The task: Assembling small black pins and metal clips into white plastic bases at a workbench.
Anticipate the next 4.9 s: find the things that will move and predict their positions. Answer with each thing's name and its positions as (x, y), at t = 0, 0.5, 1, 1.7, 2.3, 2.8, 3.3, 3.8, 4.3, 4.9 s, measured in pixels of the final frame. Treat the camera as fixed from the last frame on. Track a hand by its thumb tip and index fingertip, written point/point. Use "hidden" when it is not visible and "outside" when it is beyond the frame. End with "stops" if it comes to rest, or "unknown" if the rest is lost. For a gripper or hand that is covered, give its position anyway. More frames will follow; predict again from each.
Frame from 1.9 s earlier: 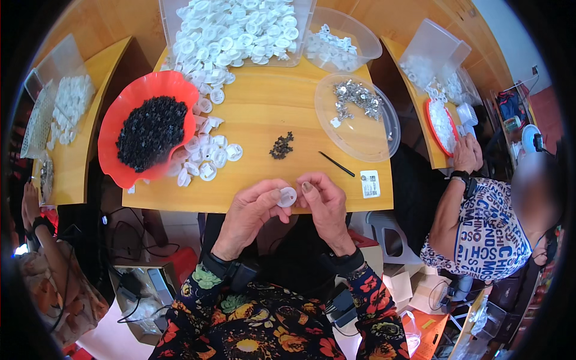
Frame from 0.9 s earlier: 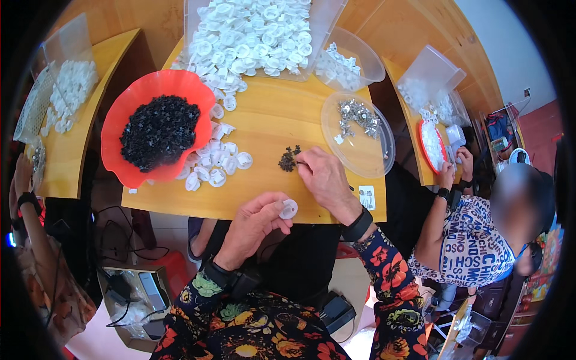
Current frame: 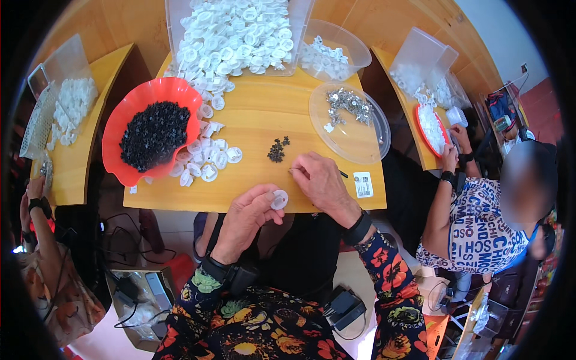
small black pin: (290, 171) (287, 172) (287, 176) (290, 183) (292, 190) (289, 187) (280, 193) (277, 195) hidden hidden
right hand: (298, 170)/(301, 169) (295, 173)/(290, 169) (302, 167)/(301, 164) (292, 185)/(293, 183) (298, 190)/(296, 187) (297, 187)/(293, 182) (291, 192)/(289, 187) (288, 197)/(286, 192) (289, 198)/(289, 196) (289, 196)/(288, 190)

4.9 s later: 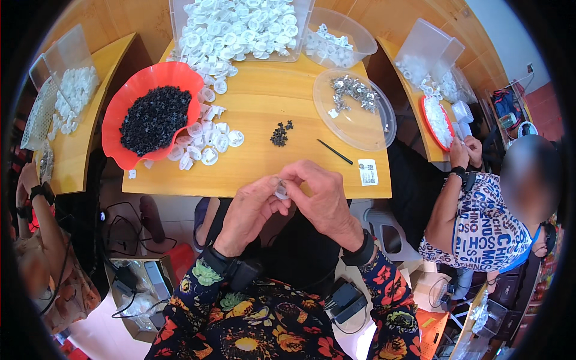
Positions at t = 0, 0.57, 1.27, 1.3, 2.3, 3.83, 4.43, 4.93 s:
white round plastic base: (282, 190) (277, 186) (279, 189) (279, 188) (283, 190) (290, 184) (349, 51) hidden
left hand: (270, 179)/(287, 188) (267, 172)/(287, 177) (266, 174)/(285, 178) (266, 174)/(286, 179) (277, 181)/(289, 185) (284, 178)/(296, 171) (278, 165)/(287, 159) (285, 174)/(290, 170)
right hand: (292, 181)/(291, 175) (289, 191)/(288, 177) (287, 197)/(286, 175) (287, 199)/(285, 176) (288, 200)/(288, 180) (295, 183)/(290, 180) (362, 55)/(356, 58) (231, 104)/(228, 89)

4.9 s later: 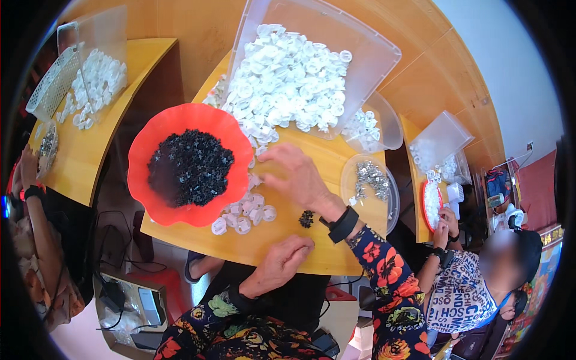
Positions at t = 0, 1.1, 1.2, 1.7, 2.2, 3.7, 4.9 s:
white round plastic base: hidden hidden hidden hidden (313, 199) (311, 194) (313, 236)
bunch of white plastic bases: (245, 212) (268, 186) (269, 188) (277, 187) (298, 179) (300, 171) (300, 171)
left hand: (305, 250)/(309, 246) (303, 262)/(309, 258) (303, 266)/(308, 266) (291, 272)/(294, 275) (299, 277)/(301, 279) (286, 216)/(292, 213) (304, 239)/(311, 226)
right hand: (269, 174)/(269, 157) (254, 222)/(249, 193) (248, 227)/(240, 200) (249, 218)/(243, 199) (271, 211)/(270, 200) (309, 198)/(313, 189) (314, 238)/(311, 234)

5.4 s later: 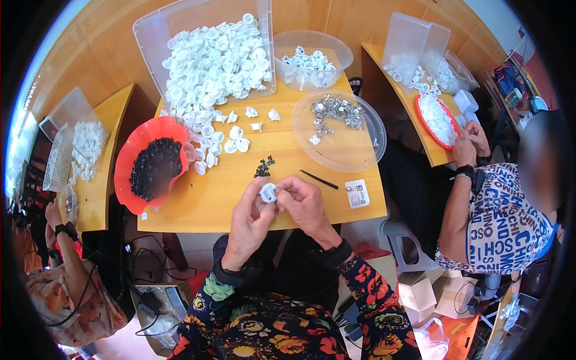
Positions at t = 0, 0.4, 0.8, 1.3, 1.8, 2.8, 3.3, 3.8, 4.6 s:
left hand: (271, 203)/(272, 187) (260, 195)/(268, 187) (265, 192)/(272, 187) (259, 193)/(267, 187) (257, 191)/(270, 188) (255, 193)/(266, 190) (257, 195)/(267, 194) stops
right hand: (276, 192)/(276, 193) (278, 193)/(278, 194) (278, 197)/(273, 187) (277, 197)/(280, 198) (277, 196)/(281, 201) (297, 182)/(297, 189) (332, 138)/(324, 128) (356, 121)/(348, 111) (338, 140)/(334, 137)

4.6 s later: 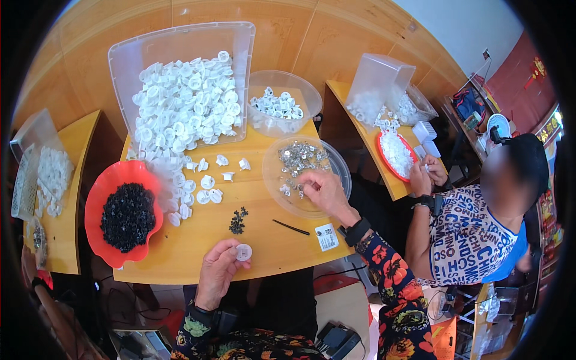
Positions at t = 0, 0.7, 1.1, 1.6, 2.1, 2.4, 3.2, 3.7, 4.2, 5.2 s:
small metal clip: hidden hidden hidden (292, 196) (273, 215) (246, 247) (241, 260) hidden hidden hidden
right hand: (306, 187)/(302, 184) (301, 191)/(299, 188) (304, 190)/(306, 191) (300, 197)/(299, 196) (280, 216)/(277, 213) (251, 248)/(251, 244) (252, 257)/(246, 255) (247, 266)/(245, 260) (252, 261)/(250, 257) (253, 263)/(254, 259)

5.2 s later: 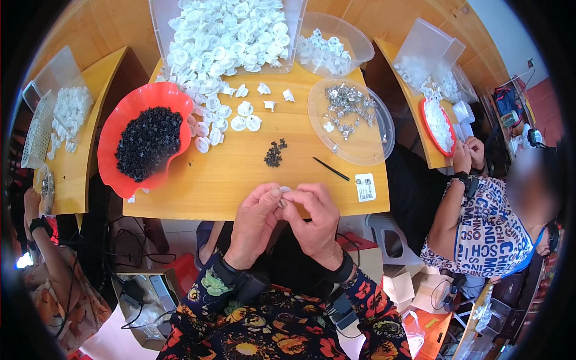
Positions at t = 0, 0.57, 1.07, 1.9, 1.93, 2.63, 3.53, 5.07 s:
white round plastic base: (283, 196) (283, 199) (277, 196) (272, 193) stops
small black pin: hidden hidden hidden hidden hidden (294, 161) hidden (280, 183)
left hand: (271, 191)/(282, 189) (272, 190)/(284, 192) (265, 186)/(281, 187) (261, 187)/(274, 185) (261, 187)/(274, 185) (260, 187)/(274, 186) (258, 186)/(272, 185) (257, 185)/(270, 180)
right hand: (286, 202)/(289, 196) (292, 193)/(295, 192) (286, 203)/(284, 194) (292, 158)/(288, 151) (289, 159)/(286, 152) (308, 161)/(302, 157) (294, 170)/(297, 166) (284, 186)/(282, 179)

